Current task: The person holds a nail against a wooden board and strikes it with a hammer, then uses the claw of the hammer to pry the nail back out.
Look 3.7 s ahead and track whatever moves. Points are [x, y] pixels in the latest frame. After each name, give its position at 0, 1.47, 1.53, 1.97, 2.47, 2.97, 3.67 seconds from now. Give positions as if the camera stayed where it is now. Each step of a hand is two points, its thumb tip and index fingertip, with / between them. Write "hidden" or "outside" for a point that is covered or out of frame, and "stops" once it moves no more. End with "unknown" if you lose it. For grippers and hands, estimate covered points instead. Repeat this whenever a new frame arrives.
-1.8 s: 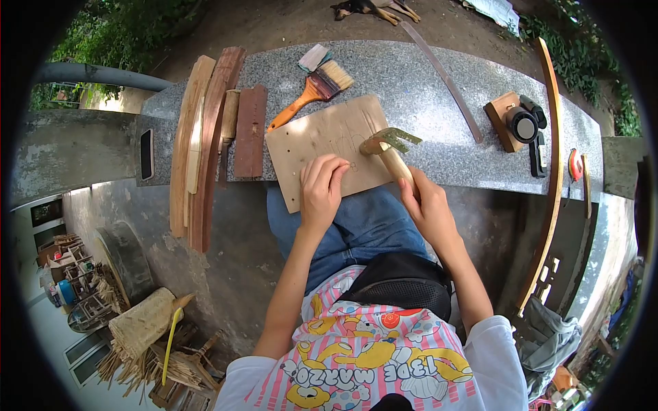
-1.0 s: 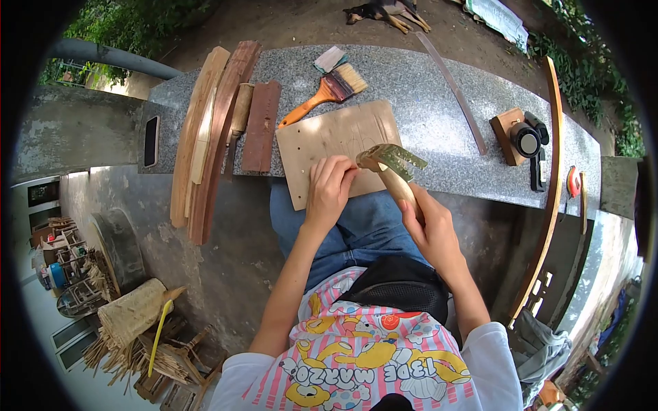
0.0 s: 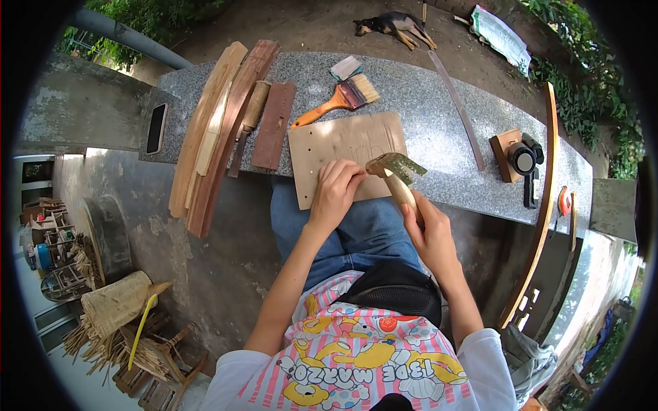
claw hammer with wooden handle: [397, 184] [407, 174] stops
right hand: [401, 210]/[407, 196] [410, 198]/[416, 192] stops

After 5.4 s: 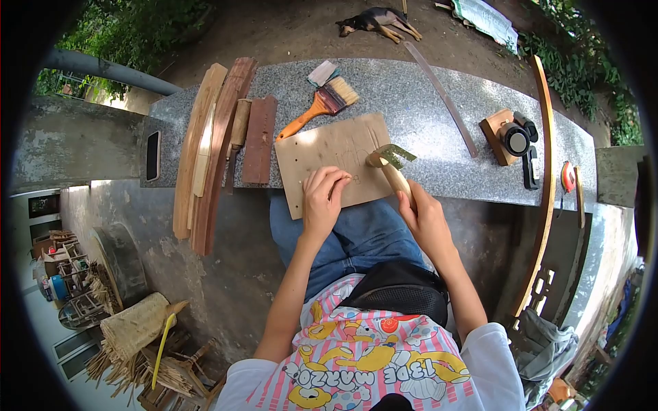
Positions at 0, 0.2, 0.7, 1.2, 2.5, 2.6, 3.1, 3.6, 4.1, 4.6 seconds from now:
claw hammer with wooden handle: [392, 173] [392, 173] [390, 173] [378, 189] [391, 171] stops
right hand: [398, 196]/[405, 189] [398, 196]/[404, 189] [398, 199]/[404, 191] [384, 215]/[390, 197] [397, 194]/[405, 186] stops

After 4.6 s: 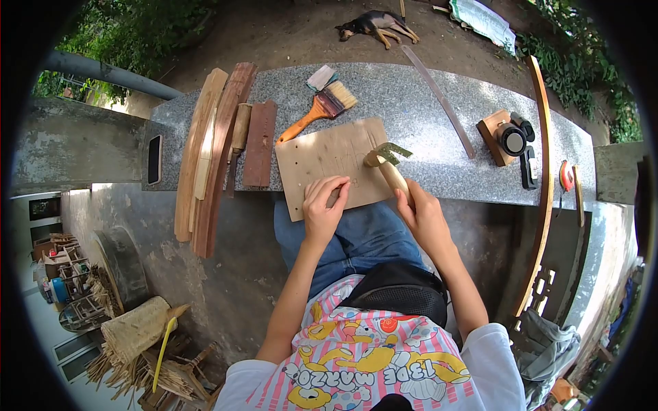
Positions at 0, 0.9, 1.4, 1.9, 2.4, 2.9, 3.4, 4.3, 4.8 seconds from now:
claw hammer with wooden handle: [390, 172] [375, 194] [390, 172] [387, 173] [388, 173] [389, 173] [389, 173] [373, 196] [375, 194]
left hand: [346, 186]/[344, 180] [346, 188]/[327, 161] [345, 189]/[344, 182] [341, 185]/[339, 181] [345, 187]/[341, 182] [343, 187]/[341, 183] [344, 187]/[342, 182] [347, 189]/[327, 160] [347, 189]/[331, 164]
right hand: [396, 195]/[402, 187] [380, 218]/[387, 199] [397, 196]/[402, 188] [395, 195]/[400, 192] [395, 195]/[400, 190] [395, 195]/[401, 191] [395, 195]/[401, 193] [383, 220]/[389, 199] [385, 216]/[390, 200]

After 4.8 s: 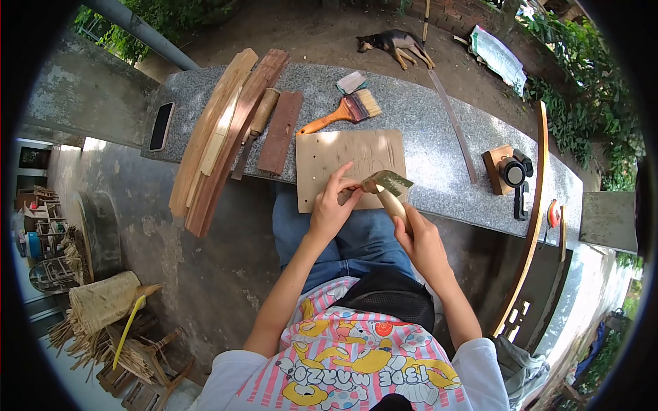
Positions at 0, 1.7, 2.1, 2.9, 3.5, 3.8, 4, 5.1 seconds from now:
claw hammer with wooden handle: [390, 199] [407, 182] [406, 181] [391, 203] [401, 193] [402, 190] [401, 190] [411, 191]
left hand: [360, 191]/[351, 164] [357, 189]/[358, 183] [357, 190]/[357, 186] [359, 194]/[356, 188] [359, 192]/[358, 181] [360, 193]/[361, 186] [360, 193]/[361, 188] [366, 185]/[364, 181]
right hand: [396, 221]/[403, 207] [408, 204]/[415, 199] [409, 203]/[415, 198] [393, 225]/[402, 208] [404, 218]/[409, 209] [406, 213]/[411, 208] [405, 212]/[410, 208] [416, 211]/[414, 213]

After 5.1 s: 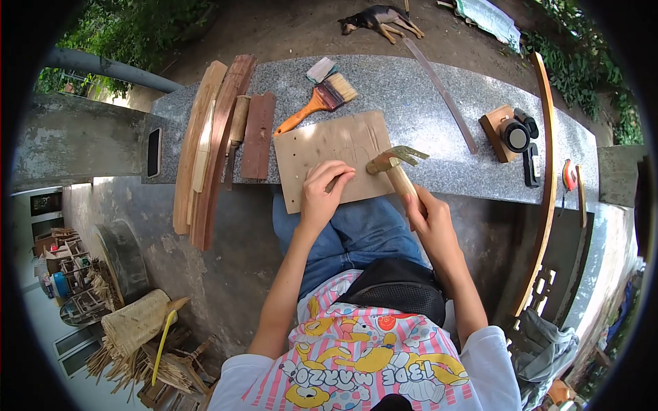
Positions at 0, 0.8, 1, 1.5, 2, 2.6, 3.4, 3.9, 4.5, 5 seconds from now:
claw hammer with wooden handle: [398, 175] [398, 174] [397, 175] [390, 183] [382, 188] [382, 183] [395, 176] stops
right hand: [406, 196]/[406, 198] [406, 196]/[406, 199] [406, 196]/[406, 198] [396, 211]/[401, 192] [390, 212]/[396, 194] [391, 207]/[397, 195] [401, 200]/[407, 195] stops

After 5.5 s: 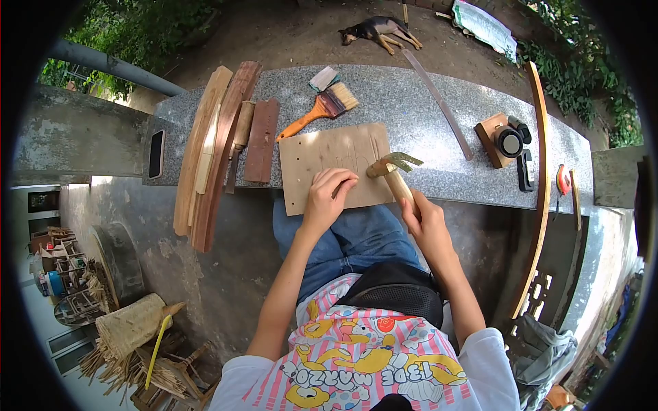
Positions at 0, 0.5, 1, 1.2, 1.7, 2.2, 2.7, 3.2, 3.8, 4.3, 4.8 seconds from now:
claw hammer with wooden handle: [395, 180] [395, 180] [385, 193] [391, 190] [387, 191] [395, 181] stops
right hand: [401, 203]/[404, 200] [400, 203]/[404, 200] [394, 217]/[398, 201] [396, 216]/[402, 198] [393, 217]/[399, 201] [402, 204]/[407, 200] stops

